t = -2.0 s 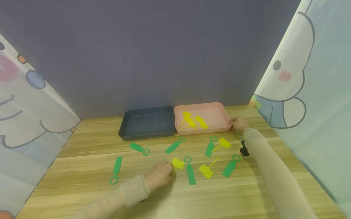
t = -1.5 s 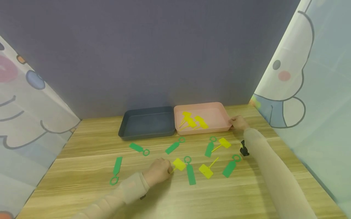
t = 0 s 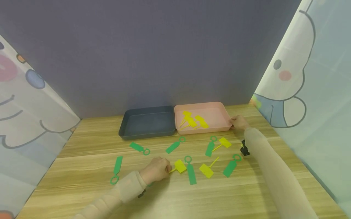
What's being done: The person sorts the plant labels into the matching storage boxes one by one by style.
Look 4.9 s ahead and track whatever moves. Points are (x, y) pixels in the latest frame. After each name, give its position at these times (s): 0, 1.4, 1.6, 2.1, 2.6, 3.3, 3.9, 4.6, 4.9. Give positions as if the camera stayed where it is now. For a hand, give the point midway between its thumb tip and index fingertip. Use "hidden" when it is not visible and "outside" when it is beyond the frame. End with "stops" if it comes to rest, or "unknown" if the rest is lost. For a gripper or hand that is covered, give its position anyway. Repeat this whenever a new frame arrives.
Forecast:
yellow T-shaped plant label: (180, 167) (186, 134) (188, 131) (194, 121) (200, 117) (211, 118) (213, 120) stops
left hand: (166, 178) (175, 144) (178, 141) (185, 130) (192, 125) (203, 124) (205, 127) (208, 128) (207, 128)

